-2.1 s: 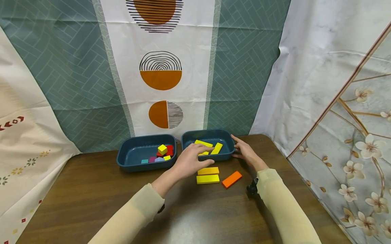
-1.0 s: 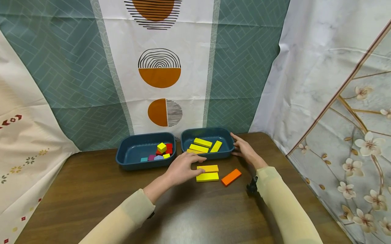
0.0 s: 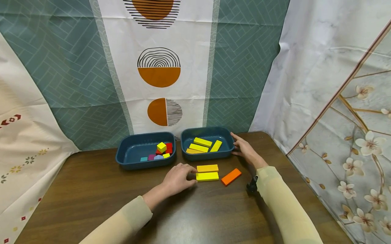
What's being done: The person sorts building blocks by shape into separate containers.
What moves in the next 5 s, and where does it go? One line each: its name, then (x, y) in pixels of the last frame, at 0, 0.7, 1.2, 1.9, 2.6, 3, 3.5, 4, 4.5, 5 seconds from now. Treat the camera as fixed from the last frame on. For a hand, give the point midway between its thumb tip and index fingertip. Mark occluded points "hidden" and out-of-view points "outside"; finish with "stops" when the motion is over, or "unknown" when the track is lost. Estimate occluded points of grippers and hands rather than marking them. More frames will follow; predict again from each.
bright yellow rectangular block: (207, 176) (207, 176) (208, 177) (208, 177) (209, 178) (209, 176) (210, 173) (209, 163) (204, 150) (198, 140)
left hand: (195, 178) (197, 178) (199, 180) (199, 180) (200, 181) (200, 179) (200, 176) (199, 168) (195, 156) (189, 146)

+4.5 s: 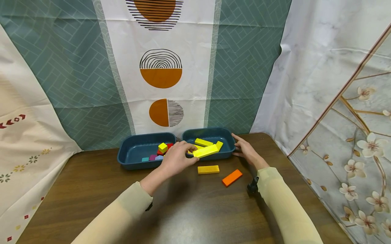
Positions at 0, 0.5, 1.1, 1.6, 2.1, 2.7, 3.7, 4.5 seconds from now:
bright yellow rectangular block: (205, 150) (199, 141) (197, 136) (198, 135) (199, 138) (200, 143) (200, 148) (200, 148)
left hand: (196, 156) (190, 147) (189, 142) (190, 139) (191, 141) (192, 142) (199, 139) (216, 151)

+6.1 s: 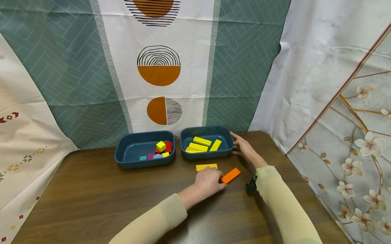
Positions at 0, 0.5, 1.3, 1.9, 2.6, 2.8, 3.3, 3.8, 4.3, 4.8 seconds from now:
orange rectangular block: (231, 176) (231, 176) (231, 176) (231, 176) (224, 173) (222, 171) (218, 167) (214, 159) (206, 148) (197, 139)
left hand: (222, 183) (223, 184) (223, 183) (222, 182) (215, 178) (213, 176) (209, 171) (204, 165) (197, 154) (189, 145)

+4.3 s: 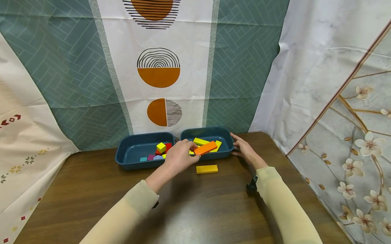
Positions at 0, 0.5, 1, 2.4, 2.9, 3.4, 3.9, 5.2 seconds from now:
orange rectangular block: (205, 148) (197, 140) (193, 136) (196, 141) stops
left hand: (196, 155) (188, 146) (185, 143) (188, 143) (189, 140) (196, 140) (200, 144) (196, 171)

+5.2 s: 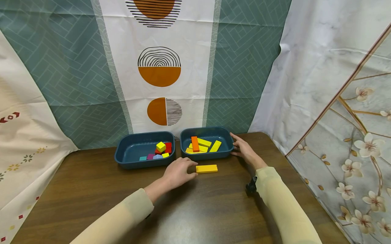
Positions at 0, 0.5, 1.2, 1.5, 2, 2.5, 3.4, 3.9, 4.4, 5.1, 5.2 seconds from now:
golden yellow rectangular block: (206, 169) (206, 169) (207, 170) (207, 170) (208, 170) (207, 170) (209, 169) (210, 161) (208, 148) (202, 137) (202, 136)
left hand: (196, 171) (198, 171) (198, 173) (198, 173) (198, 173) (198, 173) (200, 173) (200, 166) (198, 153) (194, 142) (193, 141)

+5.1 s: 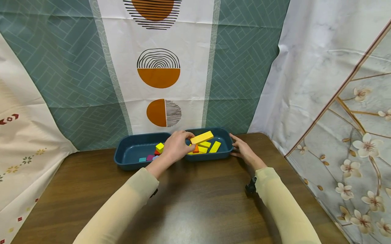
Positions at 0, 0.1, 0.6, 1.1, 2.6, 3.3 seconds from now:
golden yellow rectangular block: (202, 138) (201, 137) (200, 136) (198, 138) (194, 151) (194, 151)

